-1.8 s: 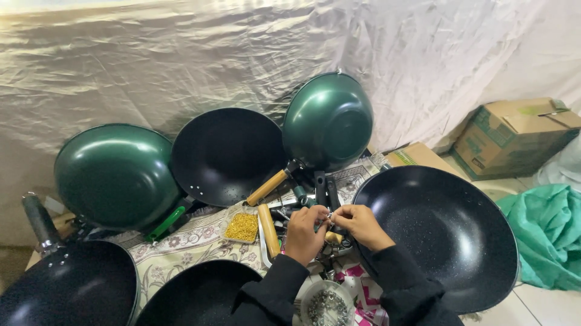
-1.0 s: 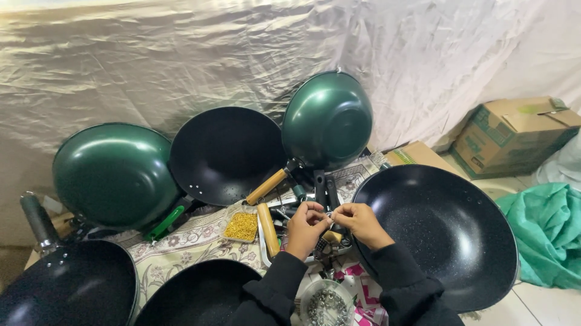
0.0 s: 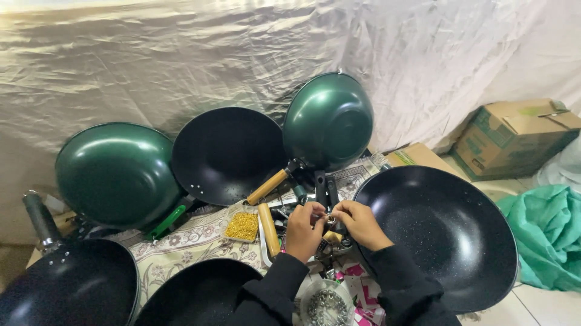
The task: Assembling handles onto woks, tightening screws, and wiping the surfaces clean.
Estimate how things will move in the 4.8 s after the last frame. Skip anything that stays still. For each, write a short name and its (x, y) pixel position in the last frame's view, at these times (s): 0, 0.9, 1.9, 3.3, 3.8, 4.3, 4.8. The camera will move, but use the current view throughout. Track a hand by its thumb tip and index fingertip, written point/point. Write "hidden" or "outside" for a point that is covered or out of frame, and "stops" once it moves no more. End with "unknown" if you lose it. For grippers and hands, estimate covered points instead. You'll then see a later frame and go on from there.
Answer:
green wok with black interior and dark ring-tipped handle: (202, 299) outside outside outside outside outside outside
stained off-white cloth: hidden hidden hidden (234, 309) (271, 275) (294, 245) (317, 219)
left hand: (327, 220)/(322, 213) (278, 275)/(278, 267) (280, 295)/(280, 274) (219, 304)/(216, 276) outside/(249, 289) outside/(289, 321) outside/(287, 321)
right hand: (333, 212)/(332, 216) (290, 290)/(292, 289) (286, 293)/(289, 292) (251, 297)/(243, 293) (268, 280)/(269, 255) (295, 263)/(295, 244) (322, 233)/(320, 217)

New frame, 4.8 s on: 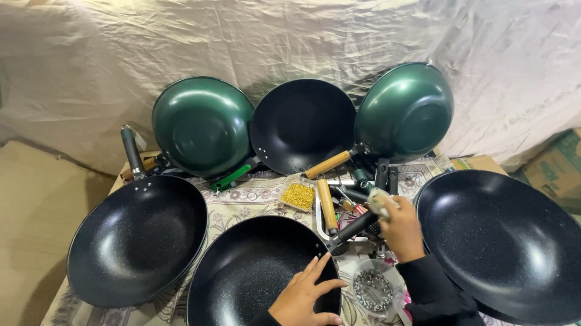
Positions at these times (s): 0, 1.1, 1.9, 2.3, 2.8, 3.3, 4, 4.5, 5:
stained off-white cloth: (380, 203) (318, 255) (310, 264) (304, 244) (336, 269) (265, 229) (299, 270) (279, 265) (272, 305)
left hand: (341, 323)/(346, 285) (319, 285)/(316, 261) (302, 273)/(305, 257) (301, 253)/(301, 234) (337, 270)/(337, 258) (261, 227)/(260, 218) (279, 273)/(297, 254) (265, 260)/(270, 252) (262, 305)/(259, 300)
right hand: (383, 218)/(384, 202) (326, 275)/(317, 253) (321, 264)/(314, 255) (362, 235)/(346, 226) (363, 234)/(345, 227) (365, 238)/(345, 228) (359, 237)/(345, 227) stops

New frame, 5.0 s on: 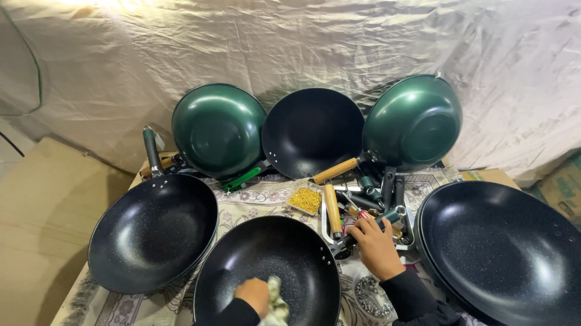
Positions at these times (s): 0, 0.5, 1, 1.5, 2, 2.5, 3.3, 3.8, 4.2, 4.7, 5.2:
stained off-white cloth: (275, 303) (321, 276) (260, 259) (281, 322) (317, 283) (264, 249) (330, 259) (274, 294) (257, 307) (301, 298) (316, 274)
left hand: (265, 303)/(262, 298) (311, 276)/(316, 261) (249, 242)/(248, 243) (261, 321)/(260, 322) (305, 269)/(313, 263) (248, 233)/(253, 240) (326, 258)/(322, 240) (258, 282)/(261, 274) (238, 299)/(240, 303) (287, 286)/(290, 286) (305, 269)/(300, 268)

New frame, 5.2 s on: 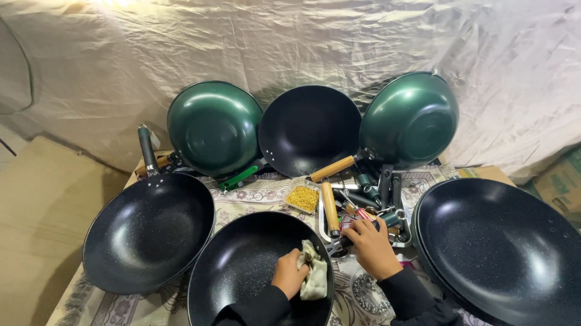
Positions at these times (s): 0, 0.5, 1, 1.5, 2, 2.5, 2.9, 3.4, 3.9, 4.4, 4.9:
stained off-white cloth: (313, 272) (313, 272) (309, 277) (341, 239) (329, 258) (368, 220) (377, 215) (354, 222) (391, 215) (395, 222) (404, 208)
left hand: (303, 267)/(297, 266) (309, 264)/(309, 250) (304, 271)/(309, 268) (328, 274)/(323, 253) (339, 294)/(326, 265) (338, 294)/(326, 275) (339, 294)/(326, 276) (338, 294)/(325, 276) (339, 293)/(325, 276) (342, 285)/(323, 276) (339, 280)/(327, 266)
right hand: (363, 242)/(343, 235) (305, 281)/(303, 239) (311, 278)/(300, 258) (345, 235)/(344, 233) (331, 264)/(326, 256) (363, 234)/(364, 229) (365, 232)/(367, 214) (350, 243)/(349, 228) (392, 223)/(387, 199) (398, 216)/(389, 200) (409, 204)/(408, 191)

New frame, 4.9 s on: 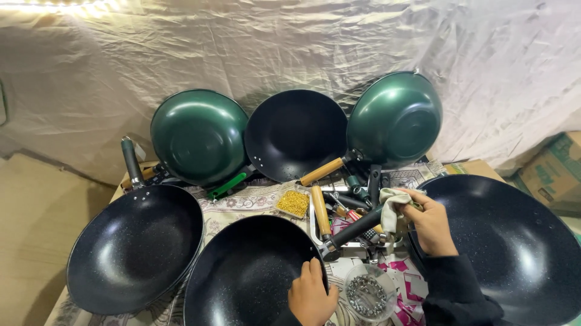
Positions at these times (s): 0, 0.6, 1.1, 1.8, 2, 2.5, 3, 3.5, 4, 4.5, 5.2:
green wok with black interior and dark ring-tipped handle: (256, 276) (265, 277) (313, 276) (270, 269) (268, 266) (260, 264) (257, 264) (260, 262) (250, 257) (251, 259) (251, 262)
stained off-white cloth: (392, 208) (406, 187) (331, 203) (293, 208) (270, 233) (282, 202) (279, 201) (280, 185) (259, 257) (246, 236) (248, 213)
pink tag on gold bead chain: hidden (370, 187) (324, 173) (249, 151) (246, 150) (231, 156) (223, 157) (218, 157) (179, 147) (184, 145) (191, 148)
left hand: (332, 284)/(319, 271) (322, 282)/(315, 281) (319, 277)/(307, 279) (261, 261)/(261, 226) (260, 261)/(257, 213) (247, 268)/(265, 237) (243, 268)/(264, 239) (242, 266)/(257, 231) (230, 251)/(240, 219) (228, 238)/(240, 221) (235, 251)/(249, 224)
right hand: (398, 205)/(395, 191) (407, 194)/(412, 170) (340, 214)/(331, 210) (303, 235)/(297, 202) (277, 269)/(269, 242) (293, 222)/(288, 209) (296, 220)/(286, 206) (294, 195)/(284, 185) (268, 296)/(258, 274) (255, 263)/(242, 245) (260, 229)/(246, 210)

